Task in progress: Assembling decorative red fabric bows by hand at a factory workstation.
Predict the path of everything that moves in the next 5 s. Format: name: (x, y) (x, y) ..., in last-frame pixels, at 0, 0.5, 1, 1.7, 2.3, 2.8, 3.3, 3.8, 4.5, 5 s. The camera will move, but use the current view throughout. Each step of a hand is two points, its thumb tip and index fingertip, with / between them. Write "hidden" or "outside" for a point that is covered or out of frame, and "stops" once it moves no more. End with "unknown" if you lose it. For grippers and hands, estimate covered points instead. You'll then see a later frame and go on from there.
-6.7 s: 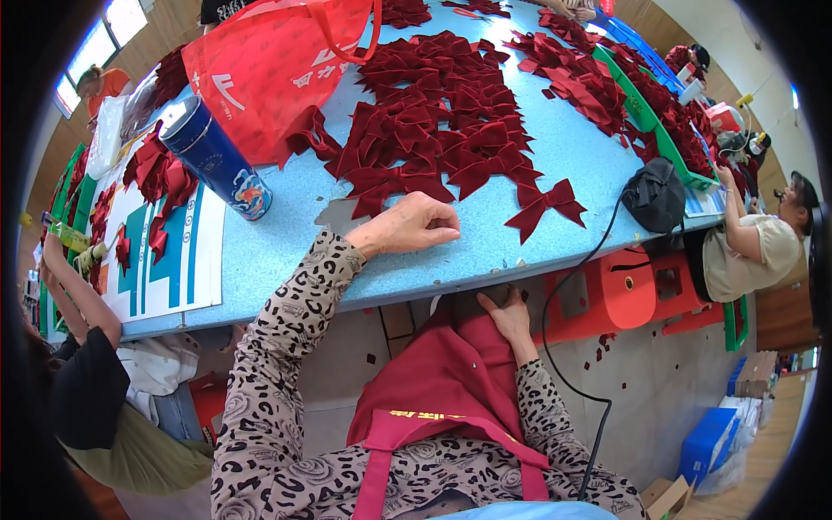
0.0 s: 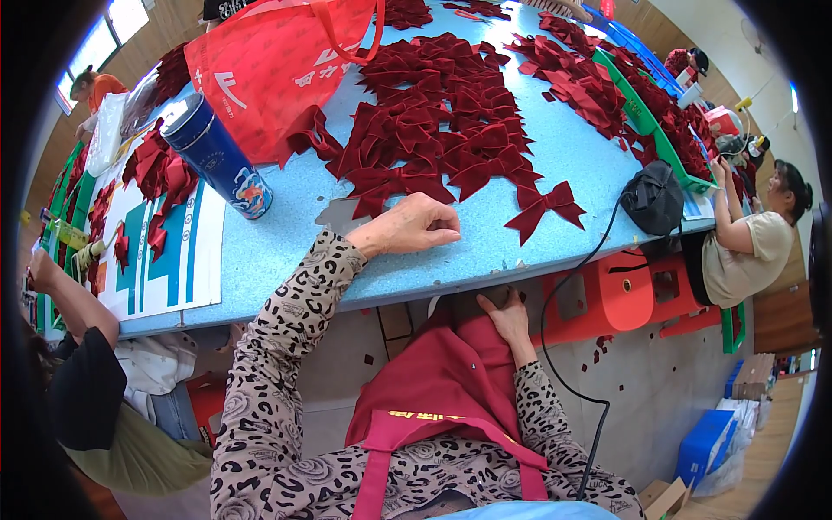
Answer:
dark red velvet ribbon strip: (309, 134) (309, 134) (309, 134) (309, 134) (295, 148) (304, 138) (448, 261) (473, 245) (444, 232) (420, 264)
left hand: (454, 241)/(451, 235) (455, 240)/(452, 235) (456, 240)/(452, 235) (439, 247)/(436, 242) (291, 169)/(291, 163) (295, 152)/(288, 142) (461, 280)/(471, 266) (432, 278)/(436, 270) (347, 250)/(347, 246) (325, 282)/(327, 276)

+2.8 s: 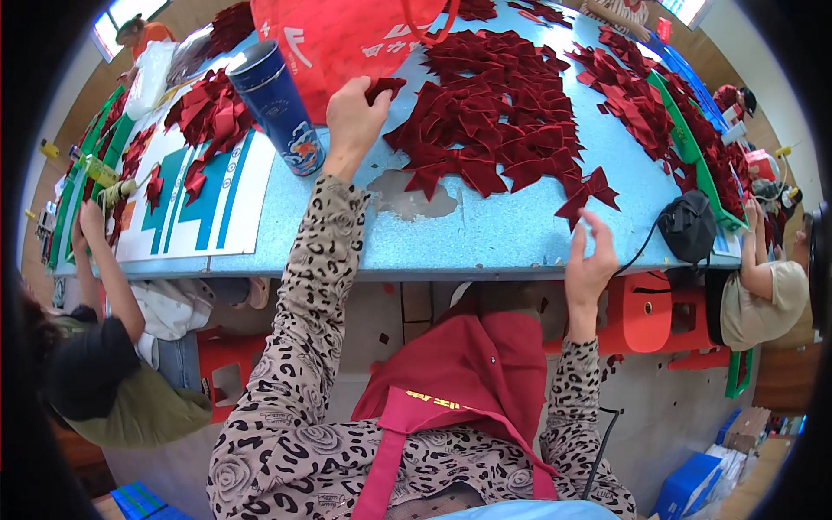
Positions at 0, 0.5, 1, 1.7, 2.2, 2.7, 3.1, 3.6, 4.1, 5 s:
dark red velvet ribbon strip: (382, 90) (517, 226) (534, 220) (506, 205) (477, 233) (445, 239) (406, 236) (384, 247) (395, 268) (426, 267)
left hand: (380, 96)/(374, 85) (539, 235)/(547, 225) (500, 237)/(503, 232) (414, 199)/(416, 195) (383, 230)/(386, 225) (350, 227)/(346, 221) (356, 234)/(351, 234) (352, 250)/(348, 246) (380, 281)/(379, 269) (417, 275)/(416, 272)
right hand: (582, 226)/(587, 212) (580, 226)/(521, 205) (601, 211)/(594, 187) (597, 220)/(600, 212) (561, 248)/(563, 245) (548, 238)/(540, 227) (404, 242)/(409, 217) (380, 252)/(385, 239) (398, 276)/(402, 268) (442, 271)/(445, 262)

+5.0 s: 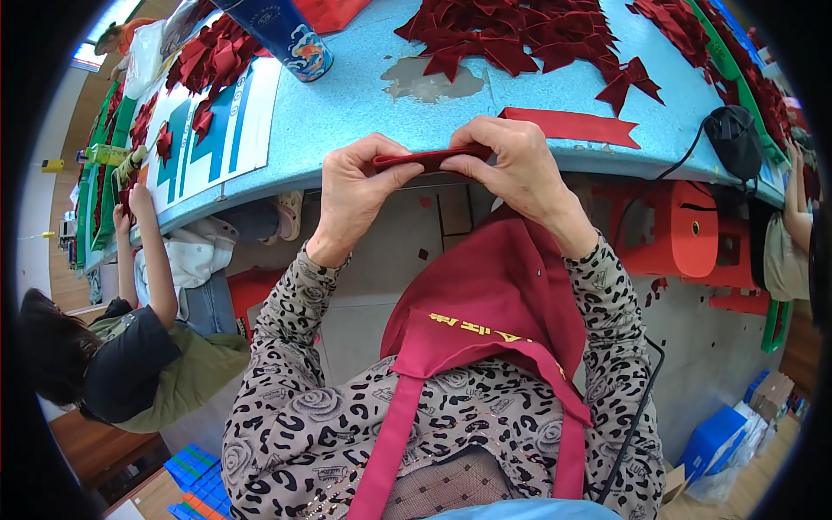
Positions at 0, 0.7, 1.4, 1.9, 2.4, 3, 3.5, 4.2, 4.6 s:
dark red velvet ribbon strip: (435, 160) (440, 139) (424, 139) (416, 147) (418, 149) (415, 153) (426, 155) (461, 175) (467, 172)
left hand: (416, 168)/(415, 162) (412, 148)/(402, 146) (396, 145)/(385, 144) (394, 155)/(380, 150) (397, 155)/(380, 150) (396, 162)/(385, 150) (415, 163)/(414, 151) (432, 176)/(438, 166) (453, 184)/(454, 176)
right hand: (454, 160)/(458, 146) (462, 142)/(476, 126) (443, 133)/(459, 122) (442, 135)/(452, 131) (447, 137)/(446, 128) (433, 137)/(427, 126) unknown

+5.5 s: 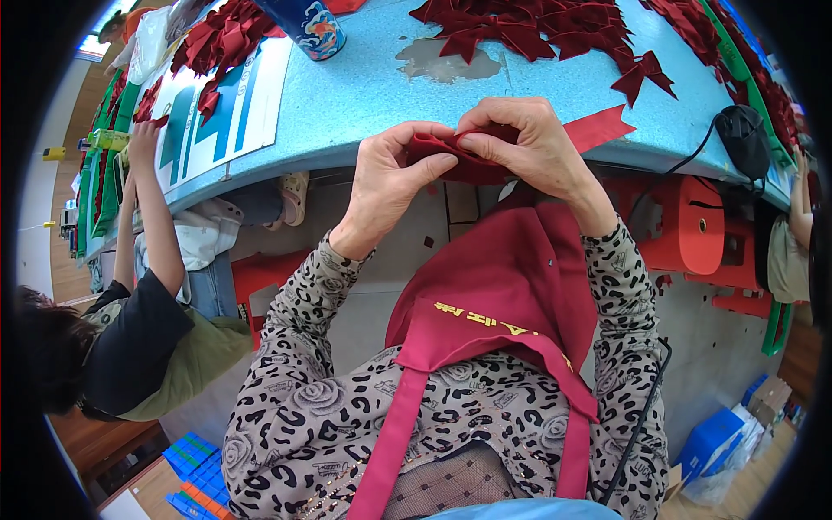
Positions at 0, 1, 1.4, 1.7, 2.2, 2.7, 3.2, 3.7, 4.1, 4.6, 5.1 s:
left hand: (453, 160)/(452, 138) (455, 160)/(454, 149) (453, 159)/(452, 147) (456, 161)/(455, 147) (456, 167)/(445, 151) (459, 175)/(447, 163) (458, 181)/(447, 166) (454, 170)/(445, 159) (454, 164)/(460, 151) (459, 159)/(463, 148) (457, 164)/(455, 151)
right hand: (466, 140)/(462, 135) (478, 138)/(471, 135) (485, 131)/(475, 129) (469, 149)/(463, 139) (473, 150)/(465, 145) (482, 152)/(473, 150) (491, 156)/(481, 154) (489, 159)/(485, 164) (493, 156)/(493, 163) (487, 142)/(483, 134) (484, 148)/(481, 139)

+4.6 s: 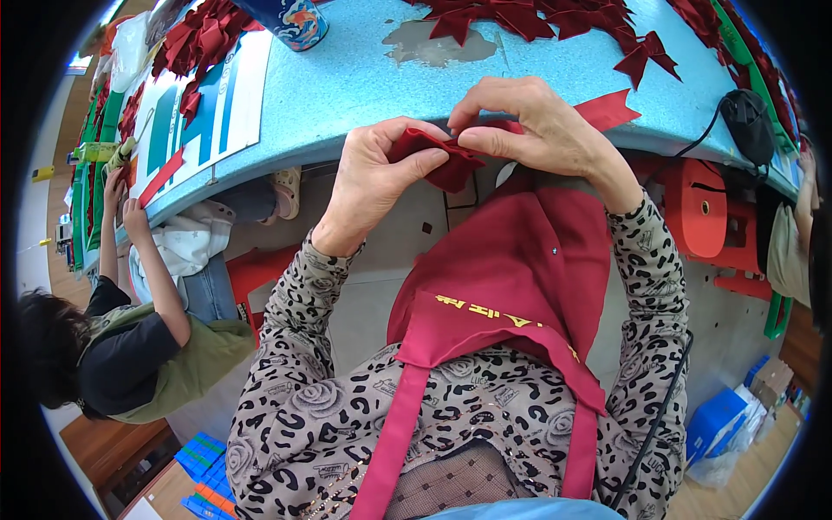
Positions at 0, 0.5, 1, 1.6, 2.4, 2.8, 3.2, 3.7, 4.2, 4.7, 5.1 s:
dark red velvet ribbon strip: (454, 159) (449, 156) (444, 159) (434, 160) (432, 161) (422, 168) (435, 179) (404, 182) (392, 175) (389, 186) (399, 183)
left hand: (444, 154)/(448, 141) (443, 159)/(439, 145) (437, 156)/(437, 143) (422, 158)/(430, 148) (424, 167)/(432, 159) (416, 172)/(422, 167) (420, 190)/(420, 190) (393, 188)/(391, 186) (384, 182)/(391, 179) (383, 189)/(386, 185) (389, 185)/(394, 181)
right hand: (474, 134)/(470, 124) (472, 141)/(468, 130) (452, 145)/(448, 133) (436, 129)/(440, 123) (437, 151)/(442, 135) (423, 151)/(428, 141) (471, 130)/(468, 118) (413, 148)/(393, 131) (404, 172)/(391, 157) (403, 169)/(388, 157) (408, 165)/(397, 155)

